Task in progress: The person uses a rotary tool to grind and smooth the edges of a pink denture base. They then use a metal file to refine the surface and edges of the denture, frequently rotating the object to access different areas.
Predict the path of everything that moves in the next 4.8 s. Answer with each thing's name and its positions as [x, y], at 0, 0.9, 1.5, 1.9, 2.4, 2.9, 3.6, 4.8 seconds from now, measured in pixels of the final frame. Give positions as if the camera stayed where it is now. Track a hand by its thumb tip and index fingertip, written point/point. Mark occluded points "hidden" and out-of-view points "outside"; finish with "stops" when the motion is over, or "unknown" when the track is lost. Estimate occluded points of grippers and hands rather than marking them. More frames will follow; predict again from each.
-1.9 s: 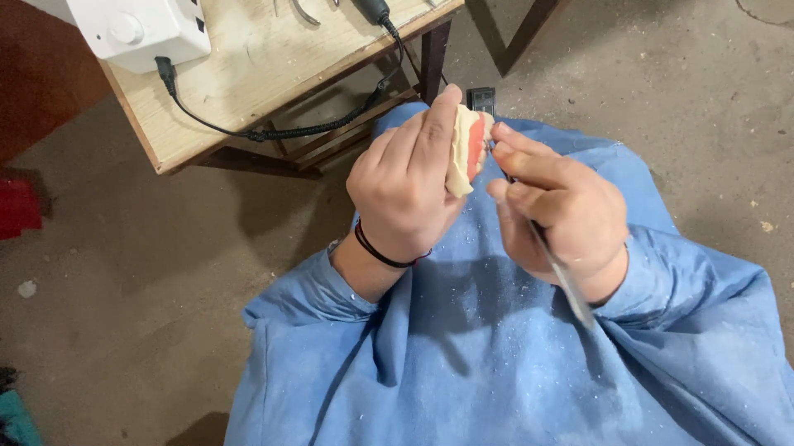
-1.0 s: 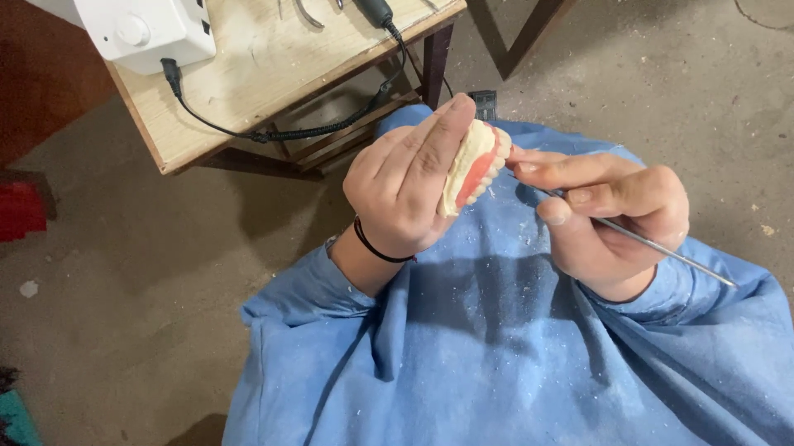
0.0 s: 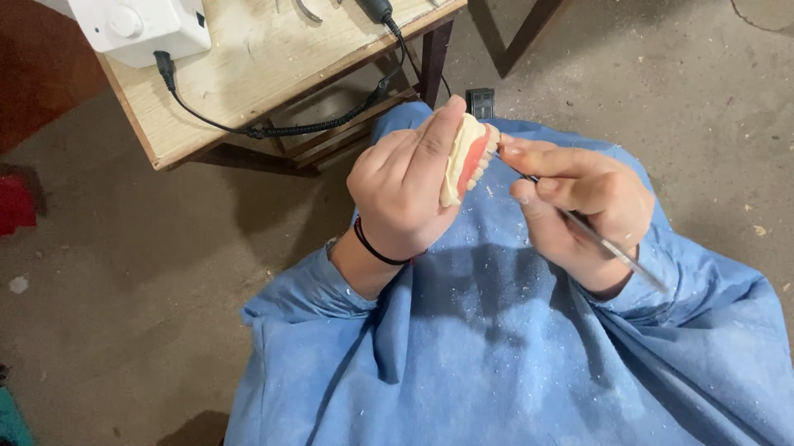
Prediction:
pink denture on plaster cast: [470, 159] [473, 162] [463, 157] [470, 167] [466, 170] [473, 170] [464, 161] [475, 185]
flat metal file: [581, 224] [608, 227] [564, 236] [608, 227] [555, 252] [600, 242] [541, 251] [614, 246]
left hand: [458, 145]/[451, 104] [429, 166]/[462, 107] [466, 161]/[449, 108] [446, 162]/[456, 113] [461, 174]/[457, 120] [453, 178]/[464, 117] [445, 156]/[451, 109] [499, 161]/[469, 148]
right hand: [522, 190]/[556, 196] [527, 200]/[558, 201] [520, 205]/[515, 186] [537, 203]/[574, 203] [515, 215]/[533, 216] [546, 221]/[577, 219] [501, 202]/[521, 205] [553, 232]/[579, 224]

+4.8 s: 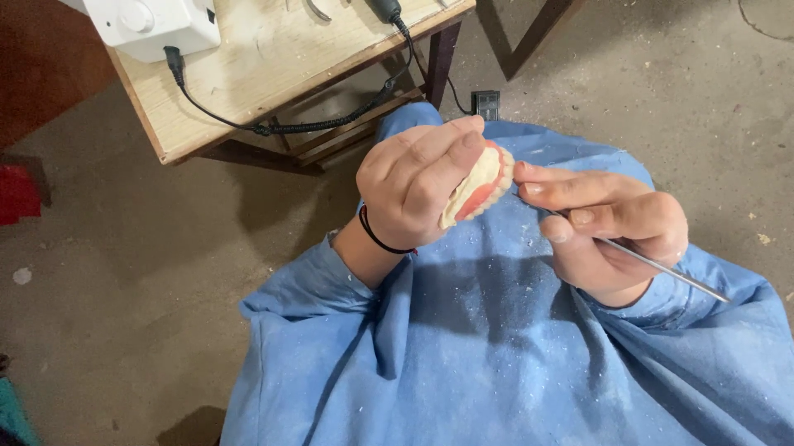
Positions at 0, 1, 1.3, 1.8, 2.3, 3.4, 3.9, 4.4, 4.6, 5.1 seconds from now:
pink denture on plaster cast: [480, 183] [475, 179] [476, 179] [475, 181] [475, 172] [471, 173] [471, 190] [473, 190] [470, 181] [466, 162]
flat metal file: [618, 247] [612, 241] [614, 242] [607, 240] [558, 256] [553, 256] [617, 248] [594, 254] [572, 253] [616, 234]
left hand: [505, 160]/[474, 147] [477, 161]/[467, 128] [478, 151]/[471, 133] [474, 162]/[472, 132] [479, 161]/[465, 122] [477, 160]/[463, 124] [483, 183]/[477, 141] [491, 181]/[477, 142] [488, 178]/[471, 134] [471, 161]/[465, 112]
right hand: [557, 232]/[583, 225] [552, 224]/[571, 214] [547, 221]/[575, 216] [533, 211]/[564, 214] [526, 221]/[533, 188] [523, 212]/[515, 182] [563, 232]/[593, 222] [538, 231]/[570, 228] [525, 226]/[544, 219] [562, 217]/[594, 209]

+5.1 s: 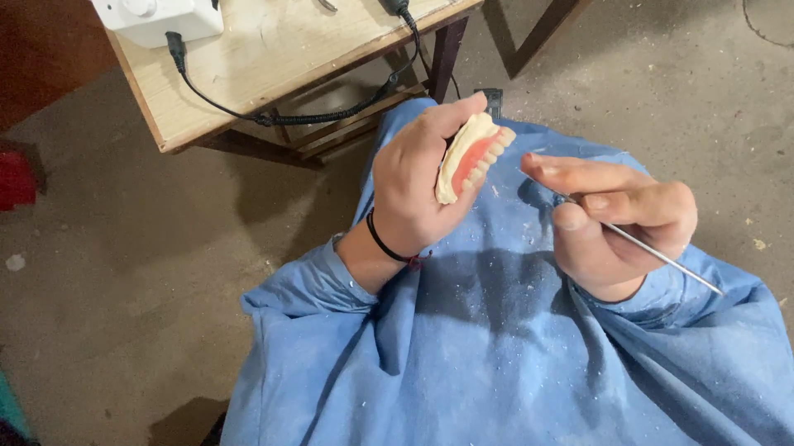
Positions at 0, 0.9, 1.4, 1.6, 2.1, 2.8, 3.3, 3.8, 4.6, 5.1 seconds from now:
pink denture on plaster cast: [473, 157] [489, 151] [483, 151] [480, 147] [489, 152] [496, 169] [492, 169] [489, 166] [486, 157] [483, 148]
flat metal file: [624, 234] [604, 236] [592, 238] [561, 244] [609, 225] [607, 247] [584, 260] [556, 250] [587, 246] [595, 228]
left hand: [478, 158]/[474, 107] [501, 119]/[484, 78] [472, 129]/[476, 86] [463, 133]/[471, 87] [494, 128]/[483, 83] [512, 165]/[501, 107] [501, 160]/[493, 110] [490, 165]/[496, 111] [494, 139]/[483, 97] [495, 130]/[476, 90]
right hand: [569, 216]/[602, 208] [547, 212]/[583, 210] [532, 203]/[557, 209] [519, 208]/[540, 211] [547, 198]/[583, 200] [556, 233]/[588, 228] [530, 222]/[564, 229] [536, 226]/[531, 190] [532, 212]/[554, 213] [537, 206]/[569, 207]

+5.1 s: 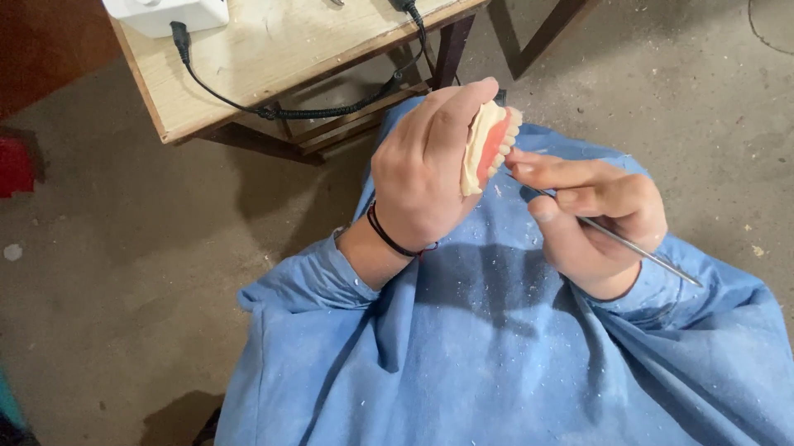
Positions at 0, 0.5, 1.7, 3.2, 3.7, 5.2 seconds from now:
pink denture on plaster cast: [491, 146] [490, 151] [488, 133] [510, 139] [513, 147] [488, 147]
flat metal file: [602, 229] [589, 239] [539, 240] [612, 244] [618, 241] [634, 241]
left hand: [503, 128]/[486, 88] [498, 134]/[488, 92] [482, 119]/[482, 80] [525, 122]/[510, 86] [521, 109]/[515, 76] [484, 143]/[492, 104]
right hand: [544, 206]/[576, 207] [535, 213]/[557, 214] [517, 200]/[514, 169] [560, 215]/[601, 218] [564, 205]/[604, 215] [567, 230]/[590, 217]

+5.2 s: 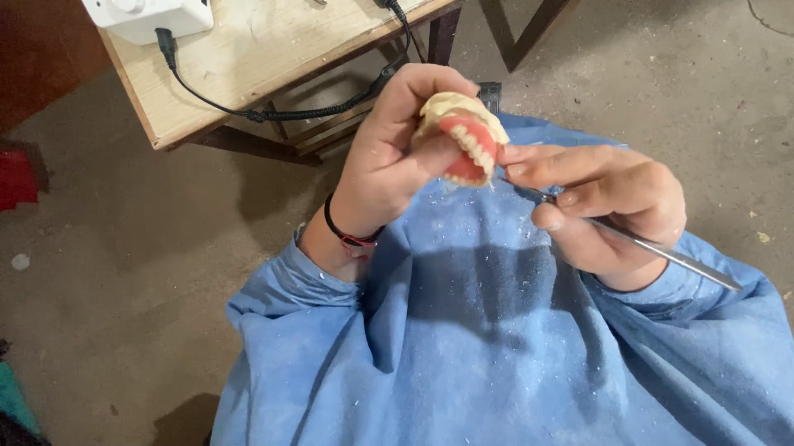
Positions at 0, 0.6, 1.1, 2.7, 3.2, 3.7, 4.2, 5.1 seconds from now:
pink denture on plaster cast: [465, 140] [462, 161] [467, 164] [404, 122] [313, 93] [289, 43] [289, 39] [268, 21]
flat metal file: [615, 230] [623, 238] [626, 246] [648, 76] hidden hidden hidden hidden
dark rotary tool handpiece: hidden hidden hidden outside outside outside outside [383, 120]
small bur with pale tip: hidden hidden hidden hidden hidden outside outside [331, 101]
left hand: [460, 137]/[468, 97] [467, 146]/[489, 87] [468, 148]/[491, 102] [400, 117]/[405, 64] [313, 90]/[300, 70] [284, 38]/[269, 13] [266, 27]/[259, 10] [355, 109]/[392, 107]
right hand: [549, 222]/[571, 208] [534, 236]/[570, 220] [533, 219]/[561, 229] [614, 51]/[602, 28] unknown

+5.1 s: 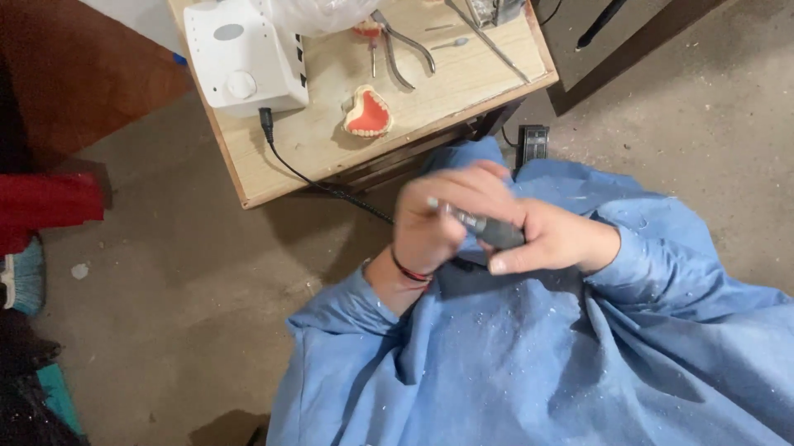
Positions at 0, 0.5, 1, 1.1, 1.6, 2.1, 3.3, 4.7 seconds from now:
pink denture on plaster cast: [367, 113] [367, 113] [367, 113] [367, 113] [367, 113] [367, 113] [367, 113] [505, 247]
dark rotary tool handpiece: [490, 230] [538, 171] [569, 141] [574, 140] [547, 178] [529, 194] [568, 196] [630, 260]
small bur with pale tip: [434, 203] [465, 61] [461, 67] stops
thin metal bur: [438, 27] [438, 27] [465, 72] [471, 82] [505, 139] [488, 157] [592, 103] [570, 243]
left hand: [475, 232]/[499, 218] [467, 66]/[456, 80] [432, 24]/[439, 35] [426, 22]/[436, 30] [493, 125]/[483, 128] [485, 142]/[470, 142] unknown
right hand: [488, 262]/[483, 244] [521, 210]/[542, 205] [543, 191]/[562, 186] [547, 180]/[564, 185] [522, 201]/[519, 169] [510, 211]/[509, 176] [564, 175]/[560, 180] [563, 265]/[610, 230]

